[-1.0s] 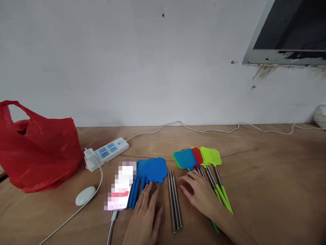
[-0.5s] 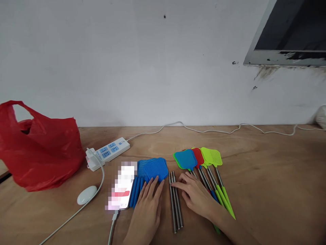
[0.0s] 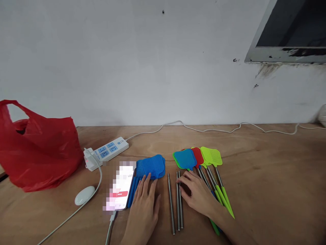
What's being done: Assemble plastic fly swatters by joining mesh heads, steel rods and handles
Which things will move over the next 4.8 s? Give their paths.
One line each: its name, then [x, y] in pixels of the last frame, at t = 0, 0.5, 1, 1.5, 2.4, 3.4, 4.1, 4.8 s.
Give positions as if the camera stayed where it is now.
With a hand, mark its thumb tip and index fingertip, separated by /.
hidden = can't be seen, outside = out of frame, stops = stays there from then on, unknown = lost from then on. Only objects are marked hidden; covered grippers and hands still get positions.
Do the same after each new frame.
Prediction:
steel rod: [181, 200] [181, 200] [182, 200] [189, 201] [188, 178] [182, 185] [186, 178] [198, 174]
blue plastic handle: [145, 189] [149, 193] [153, 198] [162, 200] [160, 199] [164, 201] [171, 199] [183, 193]
left hand: [155, 194]/[157, 180] [150, 195]/[157, 187] [148, 204]/[154, 190] [162, 203]/[166, 193] [160, 203]/[165, 193] [164, 205]/[168, 196] [161, 201]/[168, 191] [162, 190]/[159, 177]
right hand: [183, 187]/[177, 186] [182, 187]/[181, 190] [181, 187]/[187, 190] [186, 184]/[191, 191] [192, 170]/[188, 177] [181, 184]/[180, 187] [186, 174]/[184, 179] [198, 165]/[197, 173]

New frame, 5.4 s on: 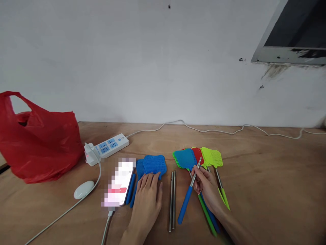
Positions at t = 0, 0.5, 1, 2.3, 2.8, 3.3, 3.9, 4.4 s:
steel rod: [195, 176] [195, 176] [195, 176] [187, 192] [186, 192] [193, 200] [196, 182] [182, 178]
blue plastic handle: [185, 206] [186, 208] [186, 209] [217, 223] [216, 224] [219, 227] [193, 216] [163, 192]
blue mesh swatter head: [155, 165] [161, 171] [162, 174] [164, 165] [160, 164] [165, 166] [196, 151] [203, 154]
left hand: [158, 183]/[160, 174] [159, 183]/[157, 169] [162, 185]/[156, 172] [165, 179]/[158, 164] [156, 170]/[153, 157] [160, 175]/[157, 159] [155, 170]/[158, 170] [171, 190]/[172, 192]
right hand: [195, 166]/[192, 176] [194, 167]/[193, 178] [194, 167]/[192, 178] [180, 184]/[184, 205] [180, 185]/[184, 205] [181, 184]/[185, 208] [196, 164]/[191, 170] [193, 168]/[190, 171]

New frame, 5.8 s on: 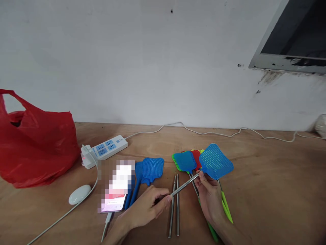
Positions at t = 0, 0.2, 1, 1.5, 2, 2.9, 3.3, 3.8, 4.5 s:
steel rod: [185, 184] [184, 184] [187, 181] [183, 182] [186, 183] [183, 183] [197, 184] [201, 183] [201, 183]
blue plastic handle: [159, 200] [158, 200] [157, 194] [160, 196] [164, 200] [169, 213] [204, 218] [211, 218] [211, 218]
blue mesh swatter head: [215, 161] [215, 161] [221, 164] [211, 165] [209, 163] [194, 156] [188, 152] [195, 161] [195, 161]
left hand: [175, 195]/[162, 212] [173, 195]/[160, 211] [168, 192]/[160, 202] [171, 193]/[165, 205] [172, 196]/[167, 209] [173, 206]/[162, 221] [163, 190]/[155, 205] [163, 194]/[156, 207] [161, 195]/[158, 207]
right hand: [200, 172]/[202, 173] [199, 171]/[200, 174] [212, 167]/[207, 176] [197, 173]/[192, 178] [199, 170]/[196, 173] [186, 175]/[181, 177] [190, 169]/[196, 177] [197, 175]/[202, 180] [208, 184]/[222, 208]

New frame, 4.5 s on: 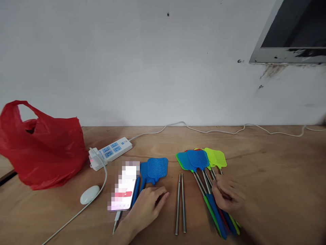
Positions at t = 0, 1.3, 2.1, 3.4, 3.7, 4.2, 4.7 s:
steel rod: [183, 203] [183, 203] [183, 198] [192, 169] [192, 169] [191, 169] [189, 172]
blue plastic handle: [143, 185] [157, 194] [163, 188] [169, 190] [170, 191] [169, 190] [172, 190]
left hand: [167, 193]/[164, 205] [155, 197]/[154, 199] [164, 190]/[162, 196] [167, 195]/[165, 199] [167, 195]/[165, 198] [168, 195]/[168, 197] [170, 193]/[169, 196]
right hand: [212, 181]/[227, 204] [187, 190]/[191, 195] [183, 190]/[186, 192] [193, 164]/[192, 167] [192, 165]/[190, 167] [191, 165]/[187, 164] [184, 175]/[181, 176]

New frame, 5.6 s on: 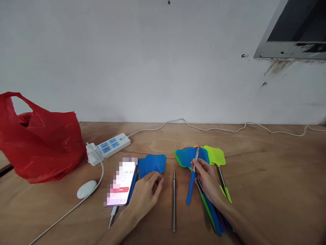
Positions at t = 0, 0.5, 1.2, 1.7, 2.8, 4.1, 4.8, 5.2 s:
steel rod: [196, 159] [191, 162] [190, 162] [189, 162] [181, 184] [182, 191] [186, 191] [191, 177]
blue plastic handle: [191, 189] [203, 196] [204, 196] [204, 197] [214, 207] [216, 214] [221, 213] [192, 214]
blue mesh swatter head: [155, 164] [159, 168] [161, 174] [161, 175] [155, 168] [155, 171] [158, 171] [189, 148]
left hand: [160, 180]/[161, 185] [149, 178]/[156, 165] [158, 187]/[161, 170] [162, 187]/[158, 168] [160, 175]/[153, 162] [152, 168]/[148, 162] [156, 172]/[151, 162] [151, 169]/[151, 163]
right hand: [194, 159]/[192, 166] [190, 163]/[187, 170] [189, 163]/[188, 172] [189, 163]/[187, 171] [180, 182]/[175, 179] [178, 188]/[175, 187] [178, 185]/[179, 186] [189, 164]/[188, 170]

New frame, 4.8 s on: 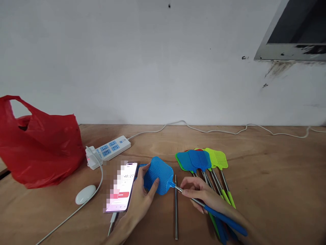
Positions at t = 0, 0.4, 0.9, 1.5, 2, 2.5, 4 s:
steel rod: [188, 196] [193, 181] [184, 176] [186, 180] [181, 181] [181, 185] [181, 181]
blue plastic handle: [226, 220] [195, 221] [165, 194] [170, 198] [164, 197] [163, 201] [161, 195]
blue mesh swatter head: [159, 175] [191, 151] [206, 156] [208, 155] [201, 157] [203, 160] [212, 161]
left hand: [157, 176]/[152, 166] [152, 173]/[152, 166] [165, 180]/[167, 191] [172, 192]/[171, 195] [174, 193]/[172, 198] [174, 195]/[166, 208] [173, 192]/[170, 200]
right hand: [181, 190]/[181, 190] [191, 168]/[190, 174] [192, 170]/[188, 165] [192, 171]/[195, 174] [188, 173]/[183, 171] [190, 173]/[188, 175] [194, 169]/[193, 171]

